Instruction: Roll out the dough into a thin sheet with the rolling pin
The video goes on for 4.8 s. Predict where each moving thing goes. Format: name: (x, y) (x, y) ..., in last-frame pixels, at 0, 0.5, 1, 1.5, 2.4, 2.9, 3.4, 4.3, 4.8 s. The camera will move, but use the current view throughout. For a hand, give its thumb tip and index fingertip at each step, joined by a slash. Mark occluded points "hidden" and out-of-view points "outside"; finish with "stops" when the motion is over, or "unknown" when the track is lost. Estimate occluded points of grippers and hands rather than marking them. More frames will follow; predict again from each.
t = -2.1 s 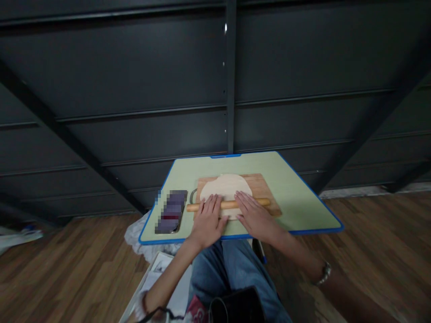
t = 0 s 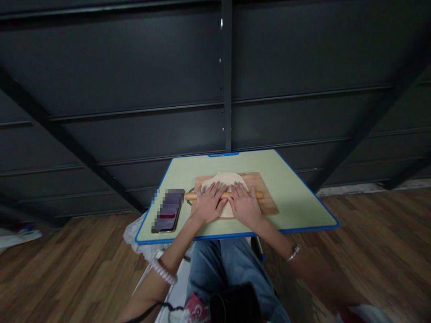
wooden rolling pin: (224, 196) (226, 204) (227, 207) (230, 199) (229, 201) (222, 208) (218, 203) (215, 198) (219, 198)
left hand: (226, 199)/(227, 187) (224, 209)/(227, 199) (225, 201)/(229, 201) (241, 196)/(241, 182) (237, 198)/(237, 188) (229, 212)/(234, 199) (235, 200)/(238, 190) (228, 184)/(225, 175) (232, 189)/(226, 179)
right hand: (229, 198)/(231, 186) (249, 220)/(236, 205) (244, 233)/(240, 213) (247, 215)/(252, 200) (244, 221)/(245, 206) (241, 230)/(241, 212) (240, 204)/(245, 190) (229, 171)/(230, 167) (239, 191)/(241, 182)

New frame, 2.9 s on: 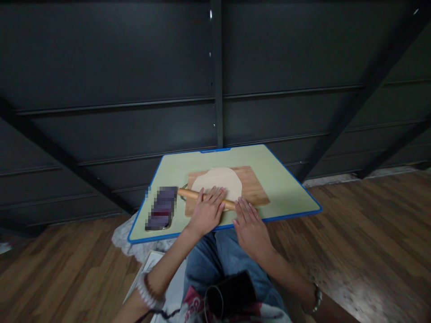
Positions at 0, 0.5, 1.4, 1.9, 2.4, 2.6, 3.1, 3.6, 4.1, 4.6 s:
wooden rolling pin: (216, 201) (212, 197) (209, 192) (213, 192) (219, 192) (220, 191) (217, 186) (215, 185) (218, 184) (221, 188)
left hand: (224, 205)/(228, 192) (229, 192)/(231, 183) (222, 178)/(217, 170) (226, 182)/(219, 174) (213, 181)/(211, 175) (209, 179)/(209, 174) (212, 176)/(211, 167) (220, 178)/(214, 169) (221, 179)/(213, 169) (223, 186)/(215, 179)
right hand: (236, 220)/(234, 203) (233, 196)/(238, 183) (222, 165)/(223, 162) (233, 184)/(234, 176) (232, 202)/(236, 189) (235, 188)/(239, 180) (234, 166)/(236, 164) (225, 162)/(224, 163) (227, 165)/(226, 164) (234, 185)/(238, 173)

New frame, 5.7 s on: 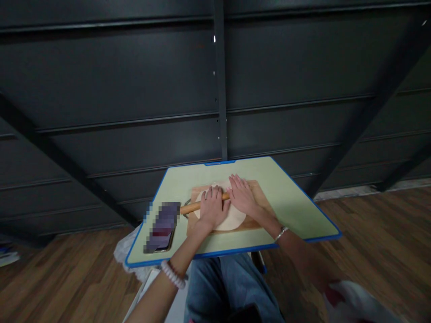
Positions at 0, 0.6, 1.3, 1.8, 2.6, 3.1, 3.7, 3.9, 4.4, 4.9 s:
wooden rolling pin: (216, 199) (213, 189) (215, 199) (220, 215) (216, 207) (215, 202) (224, 213) (227, 217) (225, 212) (219, 201)
left hand: (228, 201)/(221, 189) (217, 177)/(211, 174) (222, 193)/(212, 183) (232, 220)/(222, 203) (211, 207)/(201, 195) (202, 196)/(196, 189) (218, 221)/(209, 210) (222, 228)/(214, 212) (219, 215)/(210, 201) (211, 190)/(207, 186)
right hand: (229, 189)/(230, 178) (216, 171)/(218, 173) (224, 188)/(222, 184) (227, 195)/(223, 197) (217, 192)/(212, 187) (212, 189)/(210, 183) (229, 208)/(222, 202) (237, 214)/(226, 208) (234, 216)/(224, 207) (223, 192)/(217, 188)

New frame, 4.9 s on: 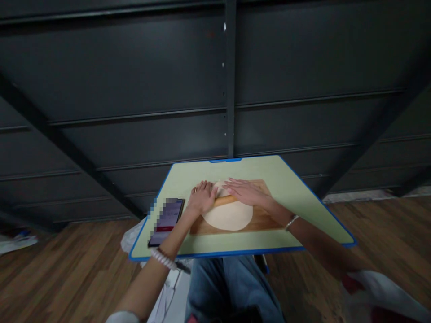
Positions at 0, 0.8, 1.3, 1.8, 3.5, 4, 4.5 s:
wooden rolling pin: (224, 200) (224, 200) (229, 211) hidden (308, 296) (285, 266) (248, 226)
left hand: (217, 188)/(212, 184) (217, 190)/(214, 185) (224, 214)/(222, 199) (238, 236)/(237, 213) unknown
right hand: (229, 191)/(223, 186) (231, 192)/(225, 187) (234, 217)/(228, 206) unknown

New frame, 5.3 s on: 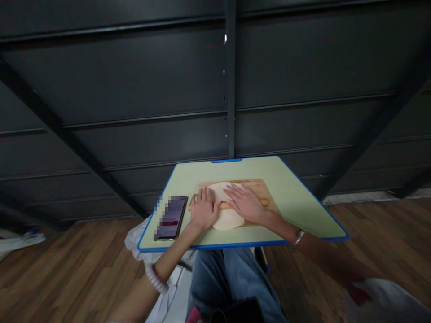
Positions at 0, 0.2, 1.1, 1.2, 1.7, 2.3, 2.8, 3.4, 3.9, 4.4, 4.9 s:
wooden rolling pin: (228, 205) (227, 200) (227, 186) (228, 188) (227, 197) (230, 211) (229, 199) (228, 185) (227, 183) (227, 187) (224, 197)
left hand: (219, 200)/(211, 190) (219, 189)/(213, 186) (217, 173)/(214, 176) (218, 175)/(216, 173) (222, 190)/(220, 184) (232, 221)/(230, 204) (232, 204)/(225, 189) (231, 180)/(227, 175) (230, 173)/(227, 173) (231, 179)/(226, 182) (225, 188)/(224, 184)
right hand: (228, 201)/(224, 191) (229, 190)/(228, 181) (229, 169)/(232, 174) (231, 171)/(233, 175) (235, 189)/(236, 183) (247, 217)/(241, 207) (239, 199)/(240, 186) (234, 171)/(237, 170) (234, 170)/(237, 172) (232, 179)/(236, 179) (228, 206)/(232, 193)

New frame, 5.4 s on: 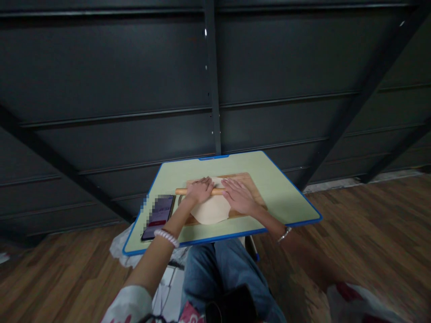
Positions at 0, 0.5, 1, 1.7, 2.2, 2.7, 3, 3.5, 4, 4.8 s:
wooden rolling pin: (213, 191) (211, 186) (210, 187) (213, 195) (215, 189) (218, 182) (218, 179) (217, 181) (213, 191) (210, 207)
left hand: (213, 183)/(211, 181) (216, 181)/(213, 176) (218, 182)/(215, 176) (216, 201)/(217, 188) (217, 189)/(218, 181) (220, 171)/(219, 174) (221, 166)/(217, 172) (218, 173)/(216, 175) (214, 189)/(212, 185) (216, 220)/(212, 204)
right hand: (224, 192)/(222, 182) (218, 172)/(218, 168) (222, 170)/(223, 171) (229, 210)/(229, 195) (223, 188)/(224, 180) (225, 173)/(224, 175) (225, 169)/(226, 171) (222, 176)/(221, 175) (218, 194)/(211, 188) (219, 206)/(213, 200)

